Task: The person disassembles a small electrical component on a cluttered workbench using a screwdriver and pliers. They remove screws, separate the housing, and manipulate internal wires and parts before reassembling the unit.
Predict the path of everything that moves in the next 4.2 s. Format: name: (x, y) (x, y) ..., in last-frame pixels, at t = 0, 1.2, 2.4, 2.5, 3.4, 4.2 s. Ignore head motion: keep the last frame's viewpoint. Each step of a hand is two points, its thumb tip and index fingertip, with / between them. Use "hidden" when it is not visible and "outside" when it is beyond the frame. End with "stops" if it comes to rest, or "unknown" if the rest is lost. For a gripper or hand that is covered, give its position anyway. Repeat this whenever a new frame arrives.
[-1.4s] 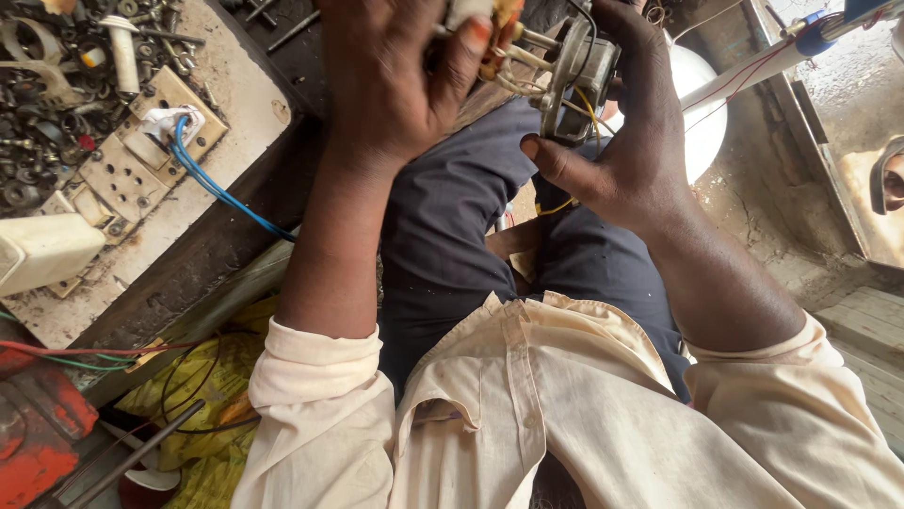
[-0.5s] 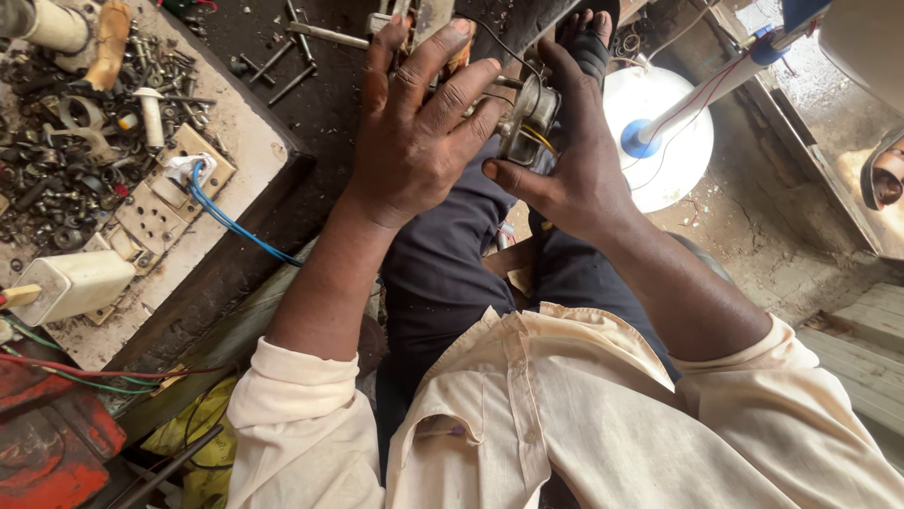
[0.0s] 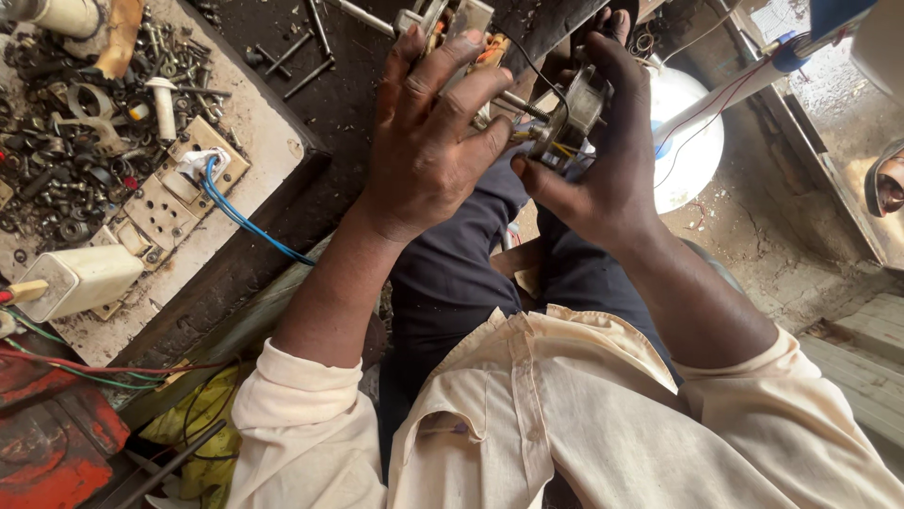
small electric motor with shaft and copper windings: (452, 51) (410, 71) (410, 71) (402, 70) (356, 64) (380, 50)
round metal motor end cap: (576, 116) (582, 143) (809, 289) (849, 285) hidden hidden
left hand: (504, 136)/(502, 129) (433, 126)/(420, 19) (435, 129)/outside (440, 133)/(400, 0) (401, 116)/(325, 52) (368, 94)/(338, 26)
right hand: (516, 163)/(597, 50) (531, 163)/(626, 82) (772, 311)/(819, 247) (779, 292)/(845, 230) (378, 24)/outside (410, 141)/(434, 10)

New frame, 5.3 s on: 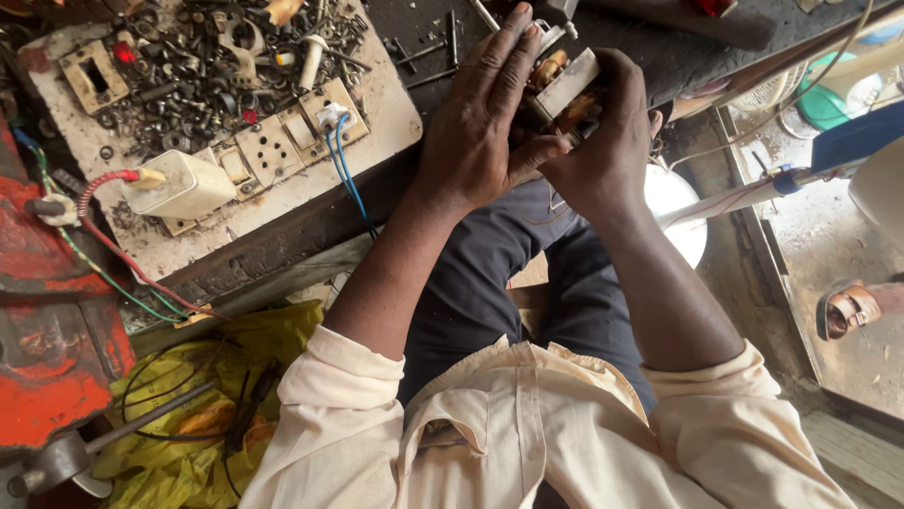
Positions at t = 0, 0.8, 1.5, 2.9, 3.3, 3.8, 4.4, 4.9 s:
small electric motor with shaft and copper windings: (557, 79) (565, 106) (584, 146) (559, 209) (534, 226) (584, 328) (647, 282) (649, 100)
left hand: (565, 154)/(527, 32) (573, 156)/(525, 31) (569, 166)/(485, 20) (545, 242)/(541, 150) (473, 233)/(547, 188) (549, 326)/(598, 251) (666, 275)/(634, 215) (680, 135)/(647, 64)
right hand: (522, 132)/(598, 64) (552, 158)/(616, 92) (568, 204)/(644, 138) (545, 272)/(619, 168) (629, 338)/(668, 264) (668, 402)/(698, 298) (634, 350)/(690, 280) (596, 158)/(689, 112)

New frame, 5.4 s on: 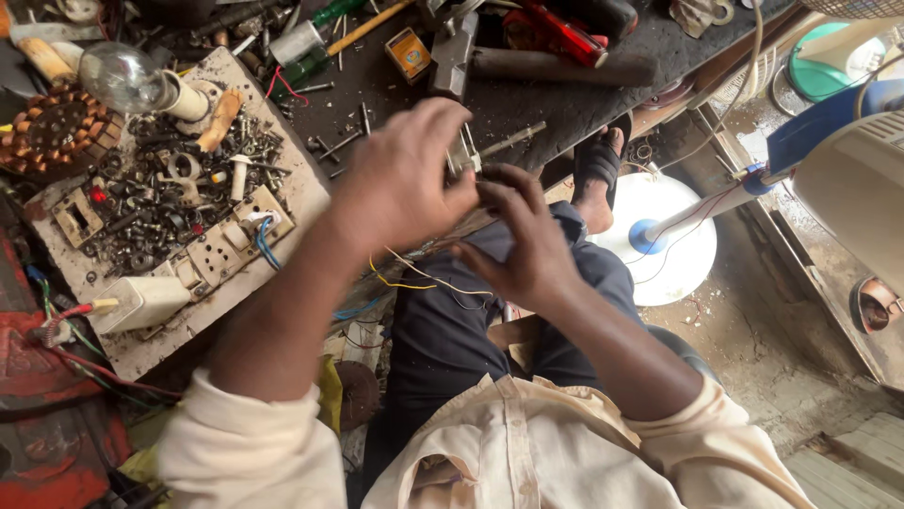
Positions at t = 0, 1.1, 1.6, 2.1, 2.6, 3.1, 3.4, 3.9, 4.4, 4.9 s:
small electric motor with shaft and copper windings: (449, 158) (428, 154) (425, 153) (420, 158) (416, 159) (420, 164) (418, 173) (419, 177) (423, 180) (427, 180)
red-handled cutting pliers: hidden (496, 22) (496, 22) (493, 4) (527, 51) (568, 109) (597, 149) (498, 280) (453, 201) (400, 208)
hammer with dark handle: (525, 65) (525, 65) (525, 65) (513, 79) (472, 96) stops
left hand: (471, 177)/(457, 108) (470, 177)/(436, 117) (466, 173)/(429, 113) (463, 177)/(427, 114) (462, 174)/(427, 118) (453, 180)/(431, 123) (446, 189)/(427, 131) (443, 195)/(425, 135) (451, 200)/(427, 141) (455, 194)/(424, 138)
right hand: (458, 247)/(478, 184) outside (561, 31)/(568, 35) (550, 50)/(537, 7) unknown

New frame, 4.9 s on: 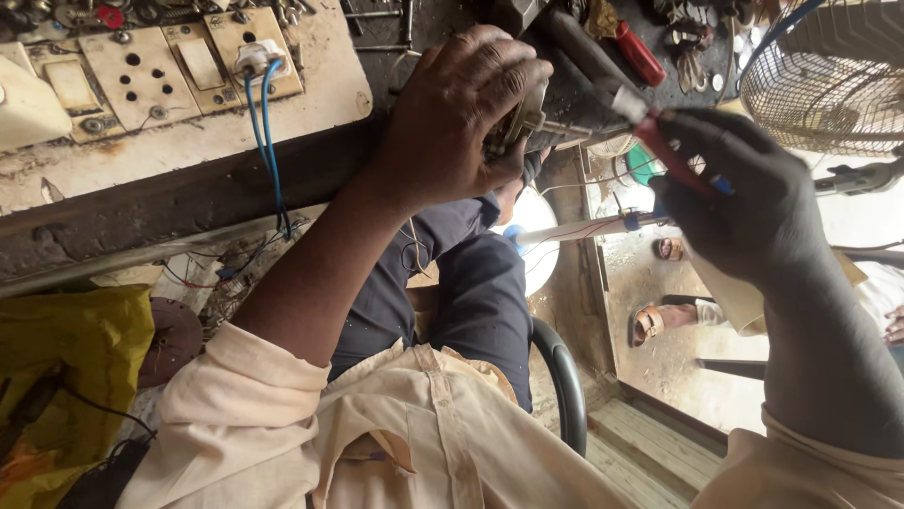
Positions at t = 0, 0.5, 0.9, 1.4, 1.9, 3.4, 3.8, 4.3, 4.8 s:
small electric motor with shaft and copper windings: (506, 110) (498, 99) (502, 94) (500, 92) (497, 91) (497, 88) (499, 100) (503, 88) (495, 84)
red-handled cutting pliers: (661, 141) (645, 80) (616, 76) (627, 65) (630, 44) (613, 183) (586, 96) (599, 120) (586, 139)
left hand: (522, 139)/(542, 60) (552, 130)/(529, 60) (542, 116)/(524, 55) (533, 107)/(523, 53) (529, 107)/(515, 57) (528, 106)/(516, 41) (528, 115)/(521, 50) (524, 101)/(518, 33) (523, 102)/(514, 33)
right hand: (660, 185)/(657, 128) (646, 124)/(644, 74) (613, 116)/(606, 72) (631, 106)/(620, 64) (634, 90)/(631, 42) (632, 198)/(609, 157) (615, 155)/(598, 126) (630, 166)/(597, 135) (612, 185)/(583, 142)

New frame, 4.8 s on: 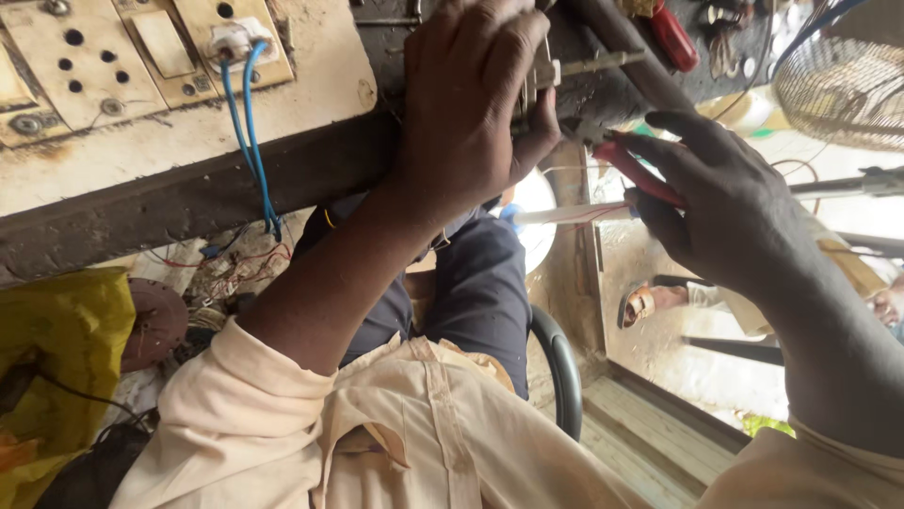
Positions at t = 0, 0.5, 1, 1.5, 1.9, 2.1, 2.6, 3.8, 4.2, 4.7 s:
small electric motor with shaft and copper windings: (514, 73) (519, 86) (517, 87) (510, 86) (518, 91) (515, 96) stops
red-handled cutting pliers: (624, 158) (615, 151) (604, 164) (652, 134) (717, 163) (691, 166) (692, 111) (651, 120) (650, 119) (644, 124)
left hand: (544, 96)/(542, 14) (535, 106)/(548, 26) (539, 115)/(553, 32) (545, 111)/(555, 38) (542, 113)/(555, 44) (532, 116)/(546, 48) (537, 119)/(554, 47) (535, 118)/(549, 64) stops
right hand: (635, 192)/(608, 144) (621, 175)/(592, 142) (619, 195)/(589, 160) (648, 180)/(636, 144) (725, 213)/(718, 191) (711, 222)/(673, 179) (688, 161)/(688, 111) (642, 166)/(659, 124) (638, 176)/(656, 133) (640, 187)/(656, 141)

